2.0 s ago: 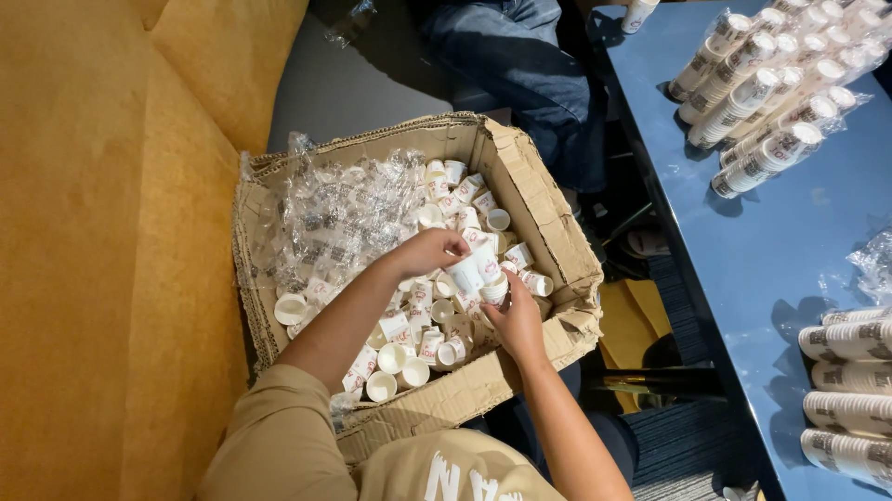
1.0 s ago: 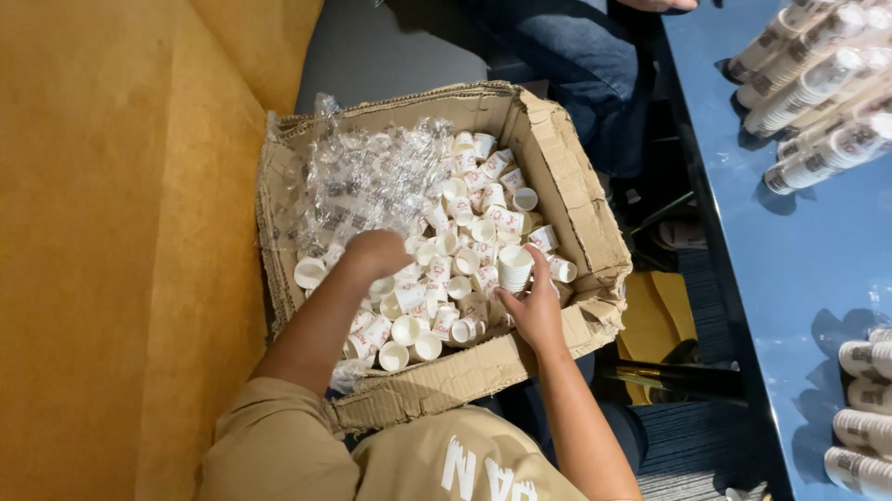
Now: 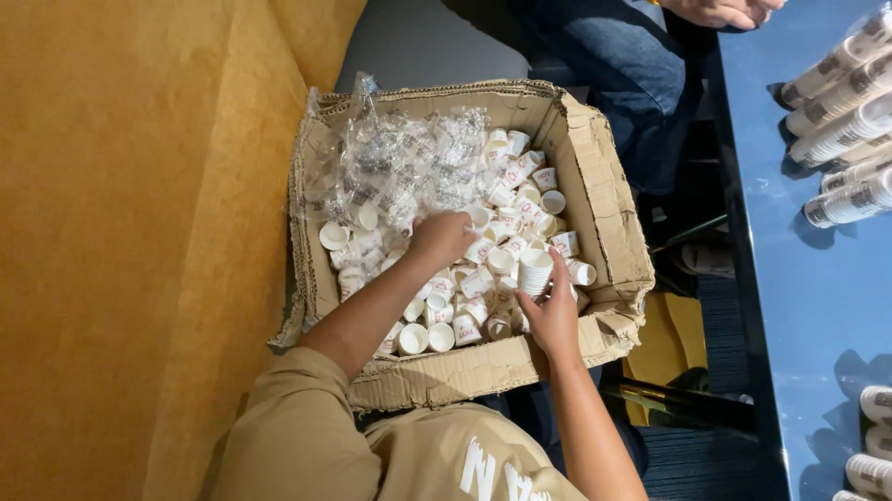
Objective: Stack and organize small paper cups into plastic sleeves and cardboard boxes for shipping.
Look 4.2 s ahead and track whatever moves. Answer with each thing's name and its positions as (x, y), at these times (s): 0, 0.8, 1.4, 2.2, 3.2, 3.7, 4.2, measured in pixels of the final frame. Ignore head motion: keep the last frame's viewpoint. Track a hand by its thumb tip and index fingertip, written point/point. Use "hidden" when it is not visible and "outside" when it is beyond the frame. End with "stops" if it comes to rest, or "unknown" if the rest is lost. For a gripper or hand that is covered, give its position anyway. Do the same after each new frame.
small white paper cup: hidden hidden hidden hidden hidden (513, 211) (517, 239)
left hand: (473, 241)/(467, 230) (468, 241)/(476, 234) (518, 267)/(519, 260) (517, 242)/(521, 228) (486, 250)/(490, 230) (503, 208)/(509, 198) (521, 227)/(533, 219)
right hand: (516, 294)/(553, 248) (515, 292)/(569, 243) (511, 304)/(539, 248) (510, 312)/(545, 250) (509, 299)/(570, 245) (511, 306)/(556, 246) (507, 307)/(538, 246)

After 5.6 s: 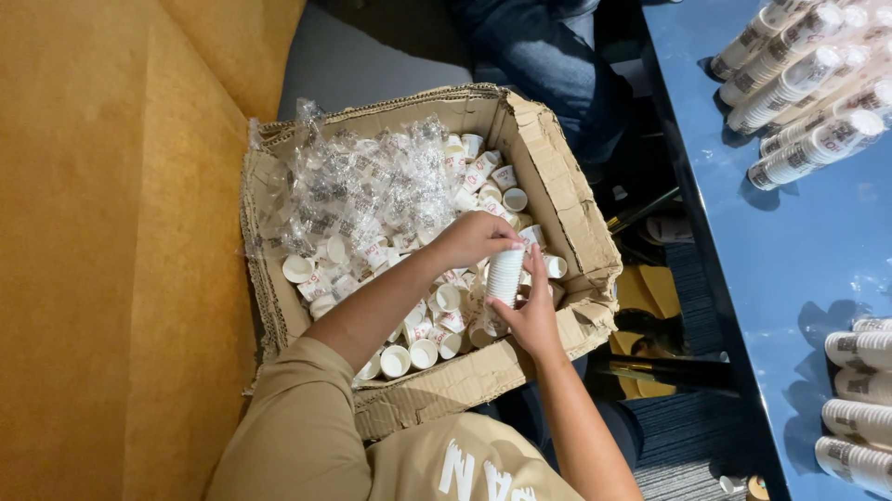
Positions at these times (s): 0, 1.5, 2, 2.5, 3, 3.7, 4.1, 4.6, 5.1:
stack of white paper cups: (505, 274) (530, 267) (499, 281) (511, 272) (515, 271) (532, 269) (675, 285) (680, 298) (661, 295)
clear plastic sleeve: hidden hidden hidden hidden hidden hidden (540, 267) (550, 309) (571, 301)
left hand: (515, 247)/(517, 243) (473, 275)/(471, 255) (512, 244)/(510, 239) (439, 227)/(450, 211) (445, 226)/(450, 215) (467, 227)/(478, 221) (531, 272)/(529, 257) (563, 272)/(573, 270) (573, 340)/(598, 262)
right hand: (488, 299)/(532, 245) (504, 290)/(567, 242) (482, 314)/(527, 246) (488, 303)/(542, 243) (490, 301)/(544, 242) (504, 295)/(571, 247) (643, 294)/(751, 276) (633, 293)/(787, 326) (612, 303)/(763, 322)

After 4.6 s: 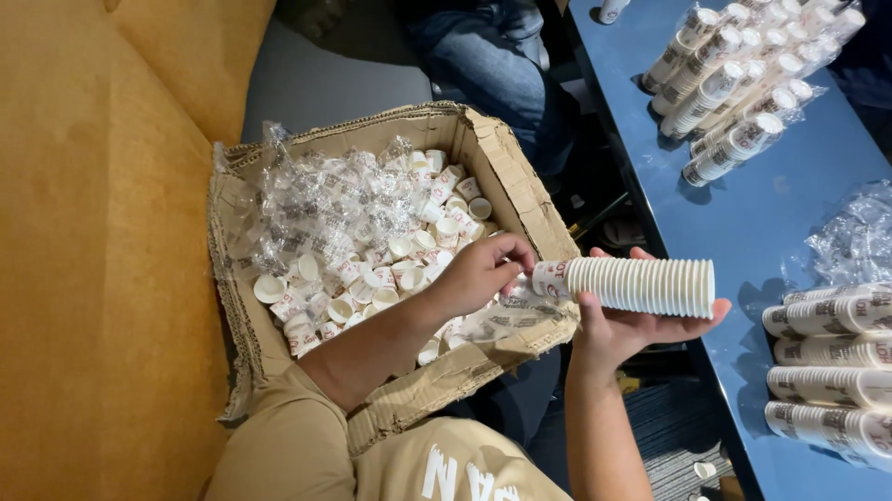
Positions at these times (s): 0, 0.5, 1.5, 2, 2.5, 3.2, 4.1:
stack of white paper cups: (624, 285) (608, 284) (602, 281) (557, 270) (537, 279) (541, 303) (553, 358)
clear plastic sleeve: (510, 306) (529, 295) (541, 301) (549, 282) (539, 285) (541, 303) (553, 358)
left hand: (521, 270)/(529, 267) (533, 333)/(550, 257) (551, 328)/(552, 257) (568, 304)/(555, 242) (560, 300)/(555, 257) (559, 334)/(546, 292) (574, 288)/(563, 264)
right hand: (583, 283)/(716, 304) (565, 296)/(696, 302) (582, 298)/(685, 289) (567, 302)/(592, 267) (561, 301)/(572, 270) (579, 285)/(617, 257) (581, 282)/(582, 272)

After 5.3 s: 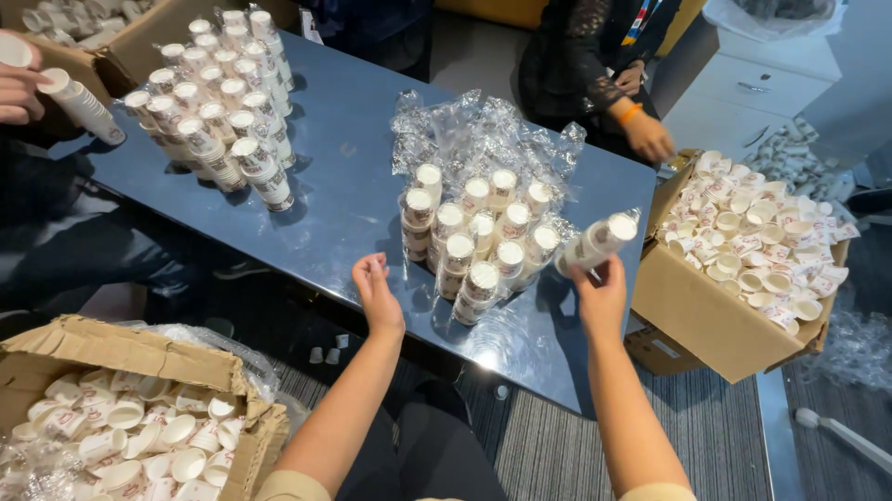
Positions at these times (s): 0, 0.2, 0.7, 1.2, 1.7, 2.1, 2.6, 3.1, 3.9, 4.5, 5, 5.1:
stack of white paper cups: (596, 244) (560, 242) (560, 230) (560, 230) (560, 230) (560, 230) hidden hidden hidden hidden hidden hidden
stack of white paper cups: hidden hidden hidden hidden hidden hidden outside outside (217, 454) (225, 466) (201, 467) (201, 470)
clear plastic sleeve: (596, 244) (560, 242) (560, 230) (560, 230) (560, 230) (560, 230) hidden hidden hidden hidden hidden hidden
left hand: (374, 265)/(379, 259) (398, 250)/(390, 231) (424, 250)/(406, 224) (413, 252)/(400, 230) (272, 346)/(259, 337) outside/(214, 477) outside outside/(149, 490) (231, 499)/(219, 472) (216, 478)/(217, 446) (240, 469)/(248, 454) (256, 485)/(255, 464)
right hand: (569, 272)/(590, 252) (544, 264)/(560, 239) (541, 263)/(547, 235) (556, 263)/(563, 235) (584, 268)/(599, 247) (410, 339)/(408, 324) (258, 462)/(245, 447) outside (213, 474)/(209, 426) (220, 496)/(196, 464) (210, 488)/(193, 450) (208, 488)/(194, 449)

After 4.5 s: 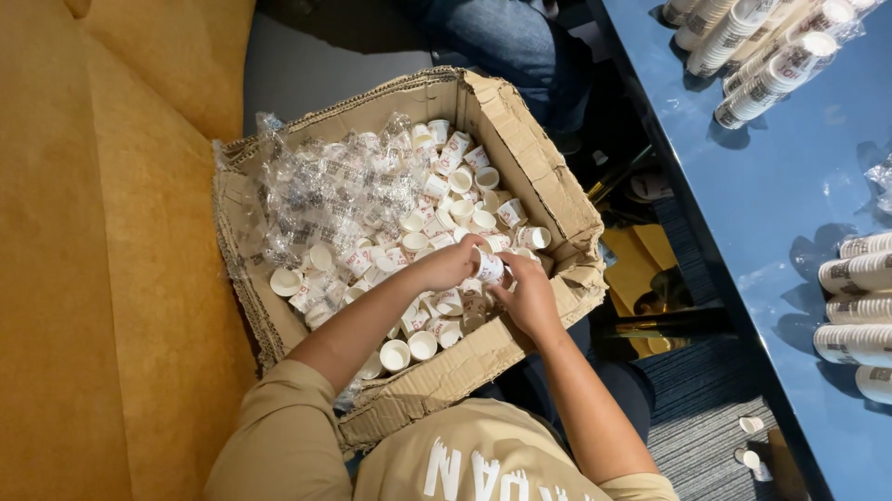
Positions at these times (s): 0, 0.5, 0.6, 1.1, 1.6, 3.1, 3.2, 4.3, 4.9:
left hand: (470, 267)/(482, 246) (474, 273)/(479, 267) (474, 293)/(478, 278) (472, 290)/(475, 275) (493, 262)/(486, 260) (445, 271)/(443, 253) (430, 277)/(432, 262) (426, 259)/(421, 247) (455, 243)/(462, 234)
right hand: (490, 289)/(496, 254) (494, 278)/(507, 243) (493, 277)/(507, 244) (493, 279)/(514, 238) (487, 291)/(500, 248) (489, 287)/(508, 245) (489, 287)/(508, 246) (488, 293)/(499, 252) (488, 297)/(496, 256)

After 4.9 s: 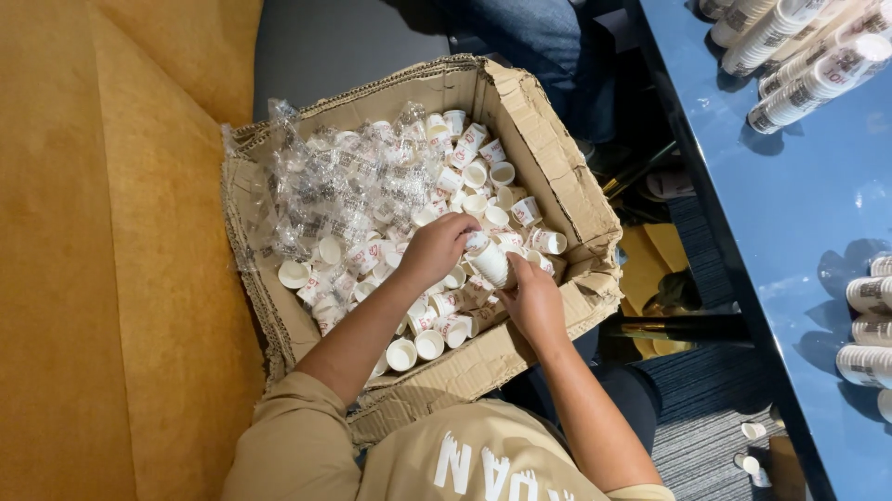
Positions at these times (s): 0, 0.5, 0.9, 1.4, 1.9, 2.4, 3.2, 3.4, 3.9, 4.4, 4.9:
stack of white paper cups: (492, 264) (495, 267) (491, 266) (503, 258) (508, 259) (507, 261) (542, 248) (564, 249) (537, 255) (521, 256) (500, 269)
bunch of crumpled clear plastic sleeves: (344, 182) (344, 182) (365, 206) (448, 216) (433, 221) stops
left hand: (468, 238)/(476, 229) (476, 234)/(482, 207) (369, 191)/(333, 166) (519, 237)/(526, 217) (475, 186)/(477, 167) (312, 185)/(311, 178) (468, 236)/(480, 224) (489, 245)/(501, 232) (486, 247)/(488, 225) (345, 206)/(343, 201) (430, 210)/(407, 170)
right hand: (498, 293)/(509, 253) (504, 299)/(503, 244) (495, 299)/(501, 240) (496, 289)/(519, 235) (496, 291)/(531, 235) (495, 291)/(529, 236) (514, 271)/(574, 230) (546, 261)/(607, 238) (512, 281)/(566, 233) (502, 284)/(551, 230) (493, 299)/(515, 236)

